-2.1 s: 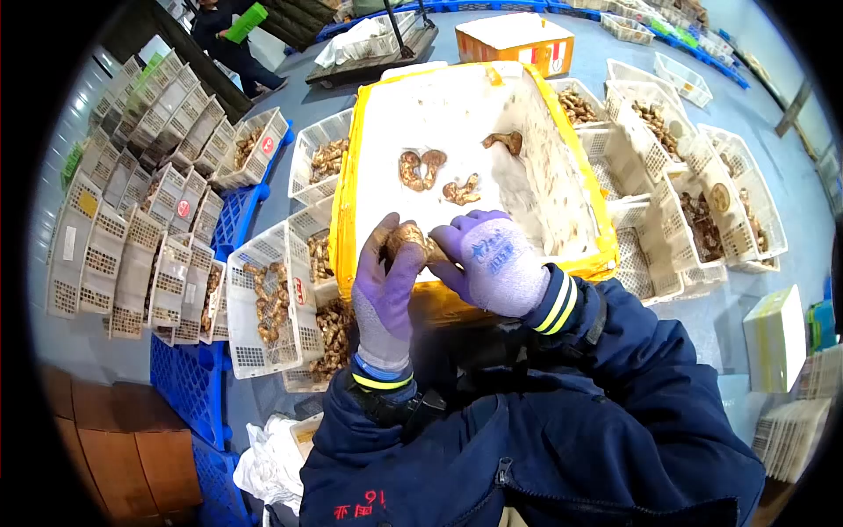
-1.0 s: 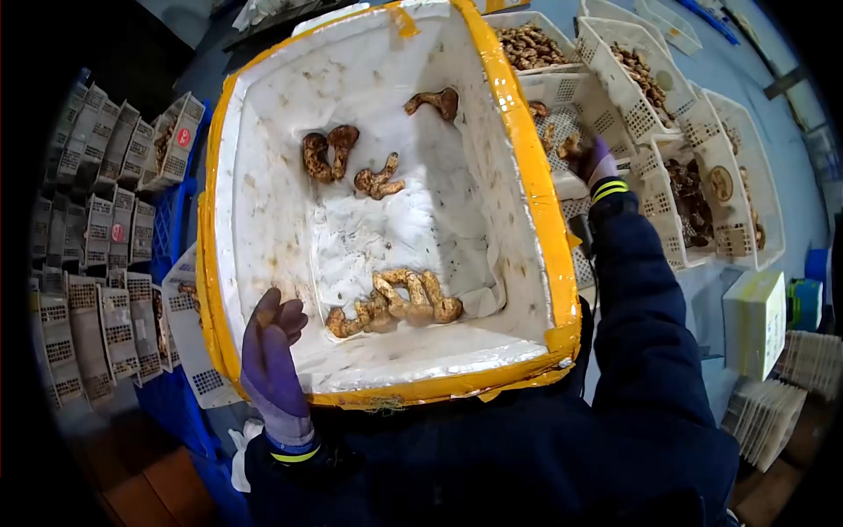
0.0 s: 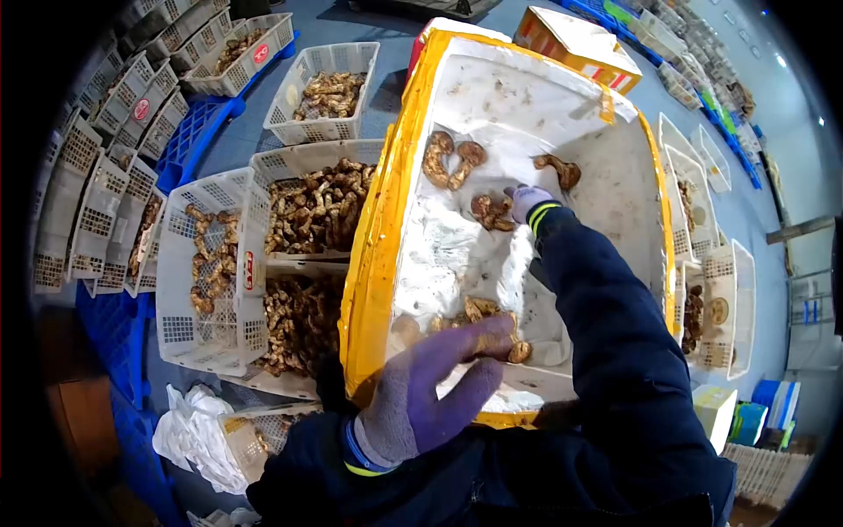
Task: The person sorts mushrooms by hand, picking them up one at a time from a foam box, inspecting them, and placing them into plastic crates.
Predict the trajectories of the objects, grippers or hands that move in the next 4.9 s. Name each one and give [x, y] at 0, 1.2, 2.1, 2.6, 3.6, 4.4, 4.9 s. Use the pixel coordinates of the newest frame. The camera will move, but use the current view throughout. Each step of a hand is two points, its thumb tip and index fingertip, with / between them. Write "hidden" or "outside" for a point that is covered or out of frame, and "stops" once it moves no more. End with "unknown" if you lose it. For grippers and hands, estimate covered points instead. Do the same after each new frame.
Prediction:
round-capped brown mushroom: [489, 208] [392, 219] [533, 196] [591, 262] hidden hidden hidden
left hand: [487, 365]/[501, 331] [557, 470]/[550, 422] [550, 442]/[519, 395] [527, 354]/[504, 321] [438, 364]/[439, 330] [479, 382]/[467, 334] [471, 379]/[462, 333]
right hand: [514, 208]/[507, 195] [568, 447]/[542, 426] [672, 398]/[653, 385] [636, 276]/[635, 284] [503, 153]/[490, 134] [469, 183]/[469, 165] [473, 180]/[469, 167]

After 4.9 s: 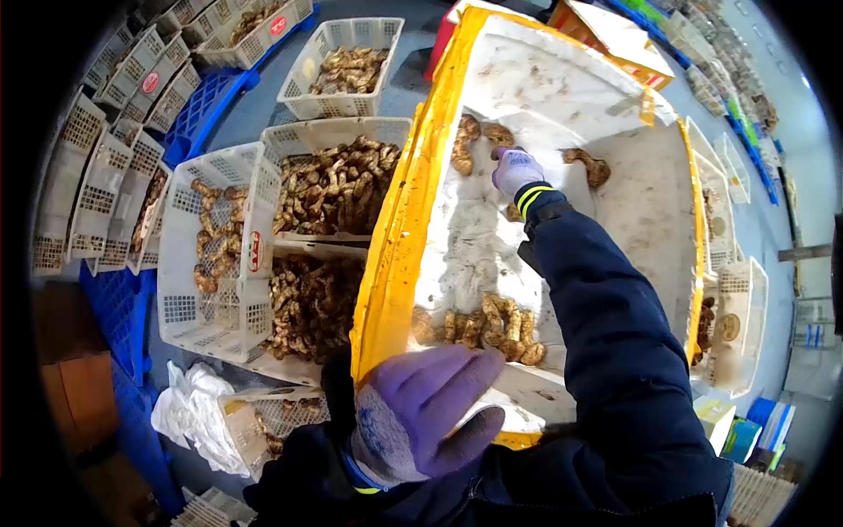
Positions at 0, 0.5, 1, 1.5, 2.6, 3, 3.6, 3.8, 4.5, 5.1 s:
long mushroom with broad dark cap: [498, 137] [516, 319] [490, 479] [552, 492] [568, 443] [565, 443] [570, 439] [582, 446] [677, 441] [713, 350]
left hand: [500, 410]/[494, 358] [499, 473]/[533, 385] outside/[541, 483] outside/[595, 485] [569, 526]/[593, 461] [570, 521]/[594, 457] [556, 518]/[592, 453] outside/[605, 466] [644, 489]/[672, 438] [622, 389]/[620, 369]
right hand: [500, 170]/[496, 156] [612, 423]/[593, 422] outside outside/[553, 522] [574, 520]/[546, 496] [595, 507]/[552, 501] [576, 521]/[547, 496] [602, 504]/[560, 503] [658, 503]/[656, 480] [711, 359]/[705, 358]

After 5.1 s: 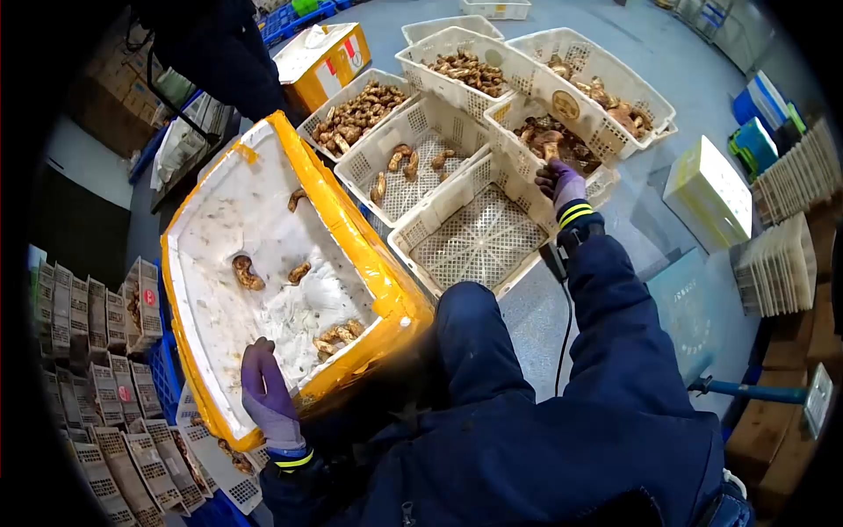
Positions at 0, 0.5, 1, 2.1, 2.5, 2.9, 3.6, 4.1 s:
thick curved mushroom: [246, 274] [246, 274] [246, 274] [241, 268] [185, 306] [185, 441] [205, 450] [211, 436]
left hand: [265, 357]/[266, 345] [271, 353]/[272, 342] [271, 364]/[258, 343] [218, 414]/[219, 400] [214, 413]/[208, 401] [203, 442]/[198, 419] [224, 454]/[222, 438] [240, 448]/[233, 431]
right hand: [552, 158]/[546, 165] [559, 164]/[558, 171] [420, 63]/[397, 60] [251, 286]/[256, 271] [200, 306]/[205, 296] [220, 434]/[186, 418] [254, 452]/[226, 426] [254, 449]/[234, 416]

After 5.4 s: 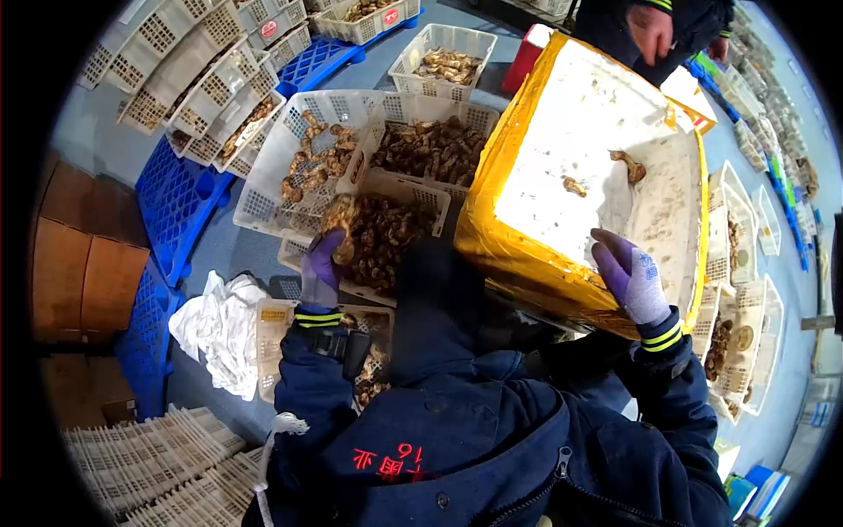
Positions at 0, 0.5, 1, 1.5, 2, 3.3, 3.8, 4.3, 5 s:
thick curved mushroom: [340, 225] [321, 263] [266, 277] [325, 217] [314, 218] [286, 229] [418, 137] [415, 105] [428, 132]
left hand: [331, 234]/[337, 227] [318, 277]/[320, 271] [266, 289]/[272, 278] [318, 232]/[323, 231] [305, 230]/[314, 227] [275, 251]/[284, 244] [406, 116]/[414, 127] [408, 93]/[409, 99] [428, 130]/[430, 131]
right hand: [599, 253]/[598, 240] [610, 275]/[607, 257] [609, 266]/[603, 252] [609, 263]/[604, 249] [608, 262]/[604, 248] [614, 274]/[611, 257] [640, 292]/[635, 290] [636, 288]/[637, 276] [614, 281]/[601, 266]

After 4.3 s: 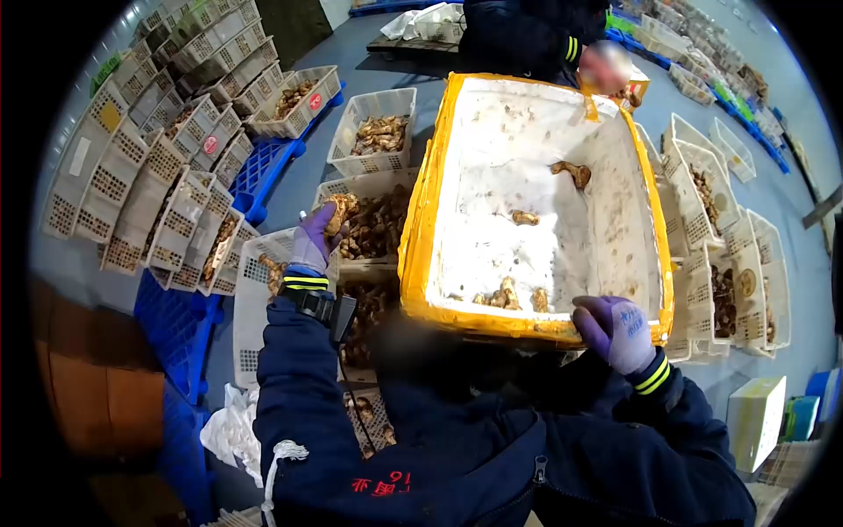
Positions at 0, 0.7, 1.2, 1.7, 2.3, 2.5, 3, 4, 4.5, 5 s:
thick curved mushroom: [340, 211] [373, 215] [387, 192] [368, 206] [373, 209] [384, 184] hidden hidden hidden hidden
small stubby mushroom: [524, 217] [524, 217] [524, 217] [524, 217] [524, 217] [524, 217] [524, 217] [519, 216] [509, 159] [420, 262]
left hand: [329, 203]/[334, 205] [372, 214]/[375, 213] [371, 221]/[369, 206] [354, 231]/[354, 220] [371, 204]/[370, 204] [378, 180]/[375, 184] [378, 117]/[376, 124] [481, 233]/[501, 236] [483, 247]/[495, 234] [393, 241]/[412, 224]
right hand: [583, 319]/[584, 304] [560, 319]/[551, 303] [558, 319]/[552, 300] [562, 318]/[559, 315] [558, 319]/[555, 301] [558, 311]/[558, 295] [560, 299]/[566, 291] [524, 219]/[525, 212] [510, 157]/[502, 170] [471, 227]/[469, 202]

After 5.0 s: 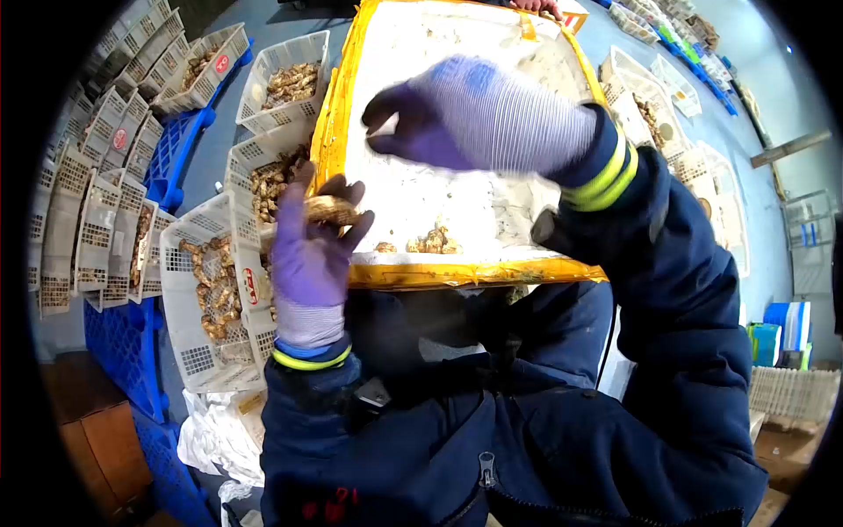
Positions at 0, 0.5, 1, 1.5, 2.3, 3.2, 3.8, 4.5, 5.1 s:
small stubby mushroom: [329, 211] [314, 179] [338, 200] [442, 264] [476, 342] hidden hidden hidden [272, 414]
slender pale mushroom with small cap: [447, 242] [447, 242] [442, 171] [429, 191] [477, 271] [430, 300] [415, 323] [299, 407] hidden
left hand: [289, 190]/[314, 165] [291, 145]/[330, 182] [326, 163]/[357, 138] [424, 190]/[433, 149] [506, 303]/[505, 280] [443, 340]/[441, 323] [426, 375]/[432, 353] [298, 420]/[298, 418] [262, 411]/[251, 380]
right hand: [388, 152]/[383, 122] [437, 218]/[432, 214] [439, 144]/[436, 144] [509, 262]/[505, 234] [512, 328]/[498, 296] [488, 338]/[475, 309] [406, 340]/[391, 307] [500, 234]/[490, 215] [502, 233]/[491, 216]

